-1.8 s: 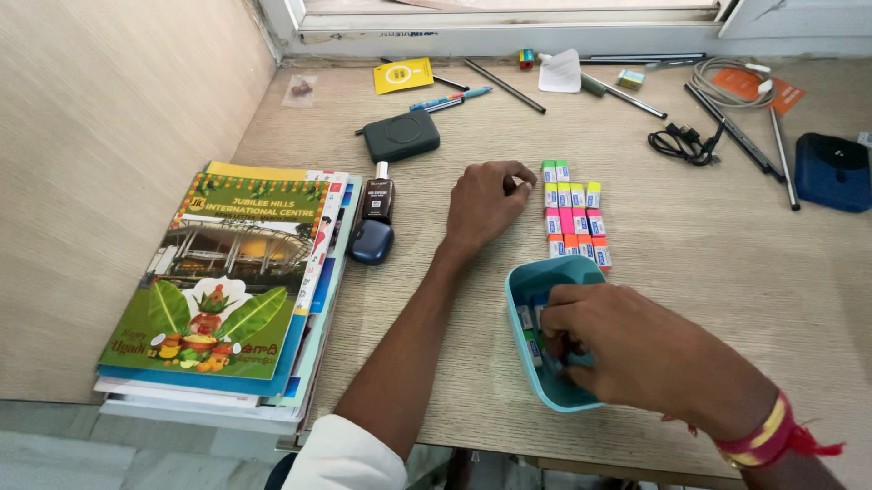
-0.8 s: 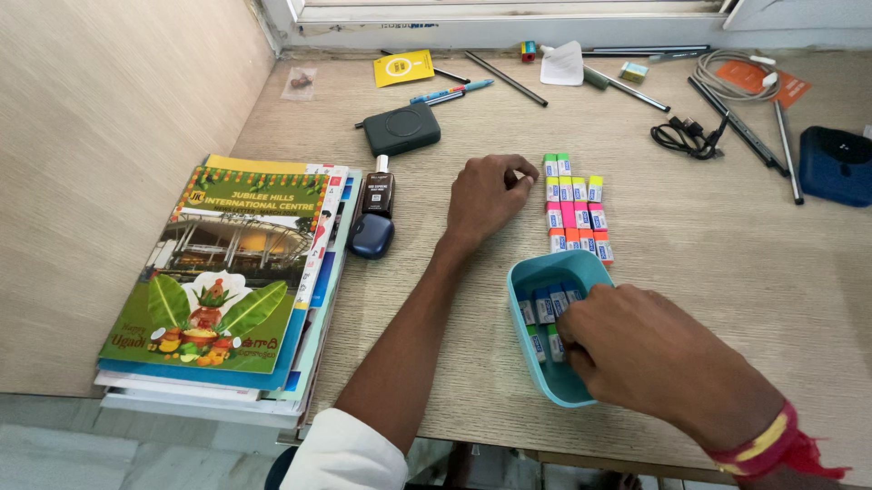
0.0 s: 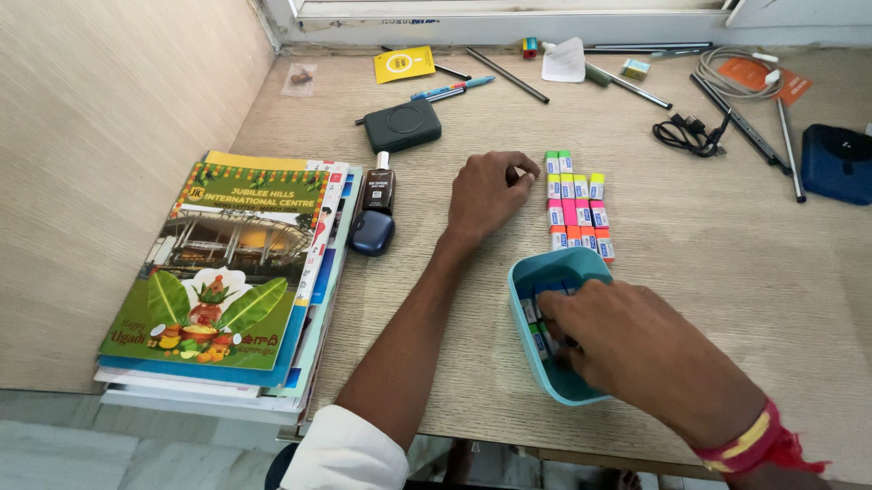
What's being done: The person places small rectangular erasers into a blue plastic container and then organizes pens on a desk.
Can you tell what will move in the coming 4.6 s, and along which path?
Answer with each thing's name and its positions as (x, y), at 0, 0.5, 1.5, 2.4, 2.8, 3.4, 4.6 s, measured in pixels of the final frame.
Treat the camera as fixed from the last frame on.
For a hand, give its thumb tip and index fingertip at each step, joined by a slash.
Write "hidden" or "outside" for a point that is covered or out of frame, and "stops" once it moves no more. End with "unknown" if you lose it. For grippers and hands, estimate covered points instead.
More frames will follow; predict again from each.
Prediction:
green eraser: (565, 162) (565, 162) (565, 162) (573, 156) (583, 148) (661, 82) (579, 348)
right hand: (571, 354)/(561, 325) (555, 356)/(549, 315) (578, 152)/(573, 128) (571, 157)/(570, 139) (585, 151)/(580, 127) (636, 111)/(627, 98) (597, 380)/(557, 317)

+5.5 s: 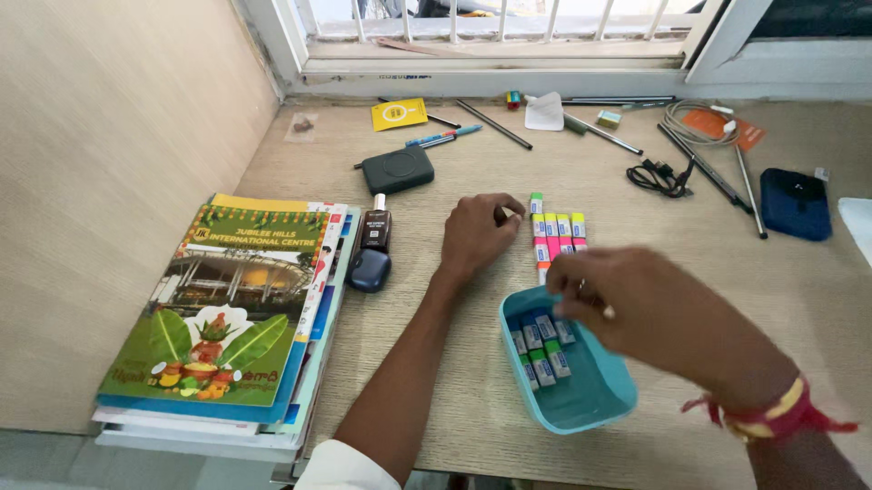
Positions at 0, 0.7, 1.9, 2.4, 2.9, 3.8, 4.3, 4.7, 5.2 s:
green eraser: (535, 203) (544, 171) hidden hidden hidden (568, 348) (584, 369) stops
right hand: (555, 315)/(553, 297) (553, 196)/(536, 165) (593, 395)/(563, 348) (591, 390)/(555, 329) (571, 385)/(545, 333) (572, 371)/(558, 336) (576, 353)/(576, 321) (591, 223)/(572, 207) (596, 234)/(586, 218)

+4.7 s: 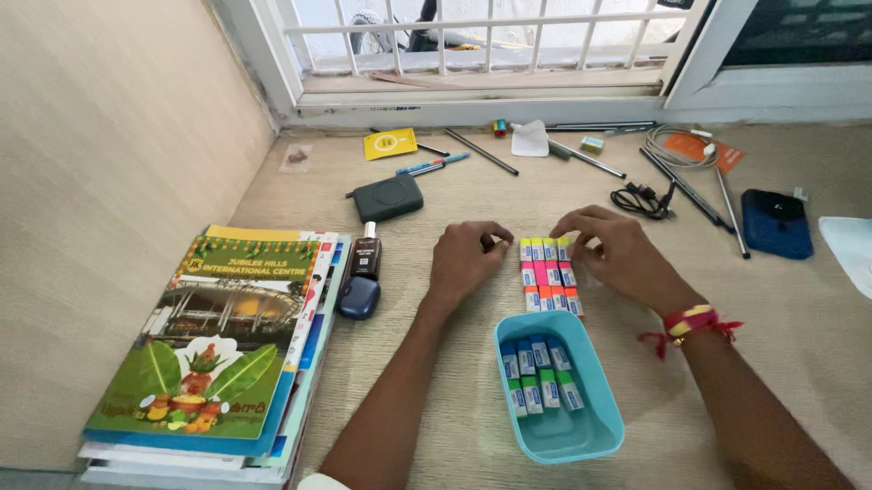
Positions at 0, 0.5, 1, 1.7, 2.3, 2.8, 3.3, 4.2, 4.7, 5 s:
yellow eraser: (564, 249) (580, 255) (590, 232) (589, 233) (588, 237) (600, 256) (514, 361) stops
yellow eraser: (550, 249) (550, 249) (550, 249) (550, 249) (550, 249) (550, 249) (550, 249) (550, 249) (549, 248) (563, 236)
left hand: (504, 248)/(509, 239) (507, 246)/(511, 239) (505, 248)/(511, 240) (507, 248)/(513, 241) (504, 247)/(512, 239) (506, 251)/(513, 243) (504, 251)/(512, 243) (506, 249)/(512, 241) (517, 255)/(519, 240) (521, 256)/(517, 244)
right hand: (577, 250)/(558, 235) (583, 260)/(573, 244) (587, 246)/(589, 220) (581, 249)/(588, 227) (585, 248)/(585, 229) (597, 285)/(606, 246) (520, 382)/(506, 335) (557, 308)/(555, 281) (550, 258)/(549, 238) (563, 243)/(563, 227)

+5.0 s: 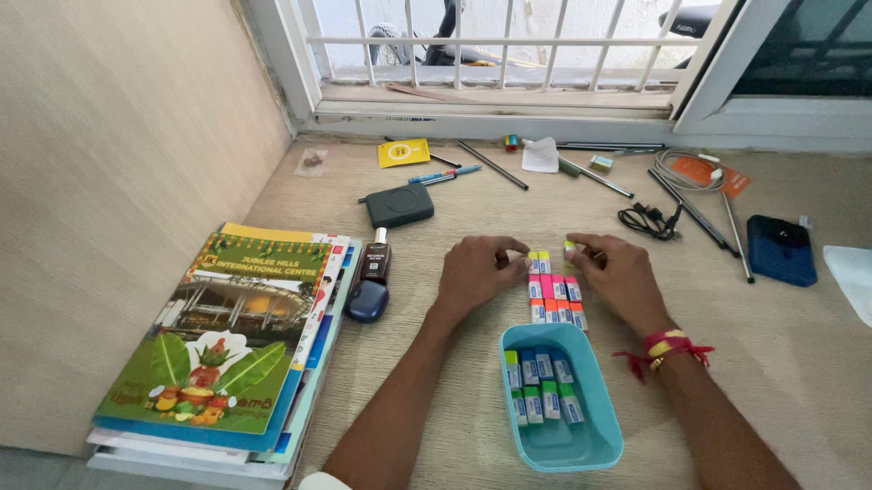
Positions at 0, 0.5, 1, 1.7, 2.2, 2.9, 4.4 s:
yellow eraser: (570, 249) (572, 251) (544, 257) (530, 361) stops
yellow eraser: (544, 261) (544, 261) (544, 261) (544, 261) (544, 261) (544, 261) (566, 240)
right hand: (569, 256)/(570, 240) (574, 272)/(575, 230) (545, 283)/(545, 238) (536, 391)/(525, 350) (538, 387)/(530, 375) (561, 268)/(566, 263) (578, 243)/(570, 232)

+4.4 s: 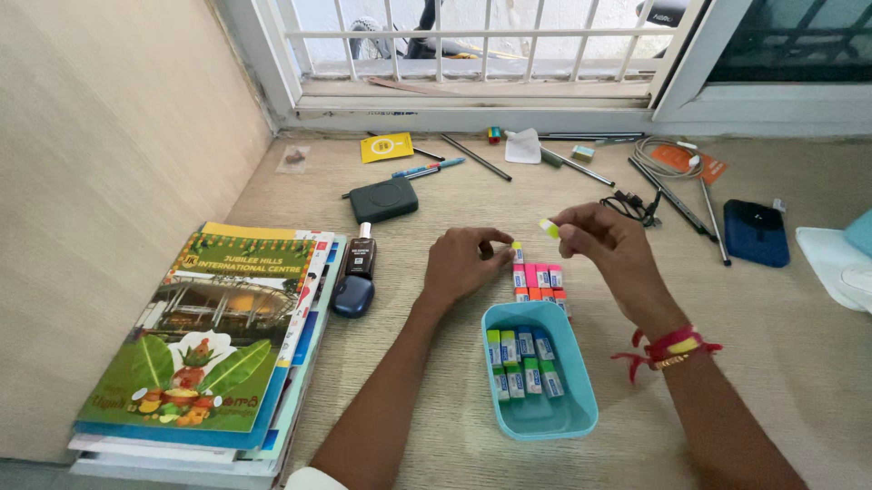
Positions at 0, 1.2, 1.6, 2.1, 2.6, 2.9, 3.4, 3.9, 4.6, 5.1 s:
yellow eraser: (550, 229) (529, 349) stops
right hand: (562, 231)/(554, 220) (531, 371)/(536, 348) (539, 370)/(527, 342) (527, 384)/(531, 341) (525, 367)/(520, 337) (518, 376)/(510, 334) (519, 369)/(506, 340) (559, 257)/(571, 253) (556, 253)/(558, 236) (539, 258)/(533, 242)

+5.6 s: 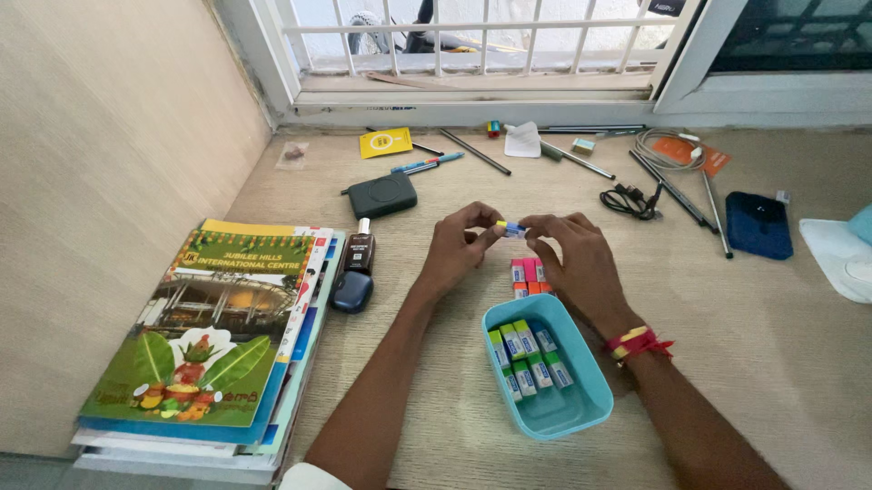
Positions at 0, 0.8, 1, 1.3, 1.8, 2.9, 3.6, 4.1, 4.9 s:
yellow eraser: (508, 227) (509, 242) (523, 231) (531, 226) (556, 220) (550, 340) (532, 340) (530, 336) (530, 331)
left hand: (503, 230)/(500, 222) (504, 223)/(502, 211) (494, 213)/(491, 215) (488, 210)/(485, 219) (487, 216)/(484, 221) stops
right hand: (532, 243)/(523, 226) (509, 264)/(509, 217) (518, 252)/(519, 207) (523, 247)/(529, 207) (547, 239)/(557, 198) (554, 369)/(530, 329) (540, 369)/(525, 332) (541, 364)/(528, 330) (539, 344)/(534, 314)

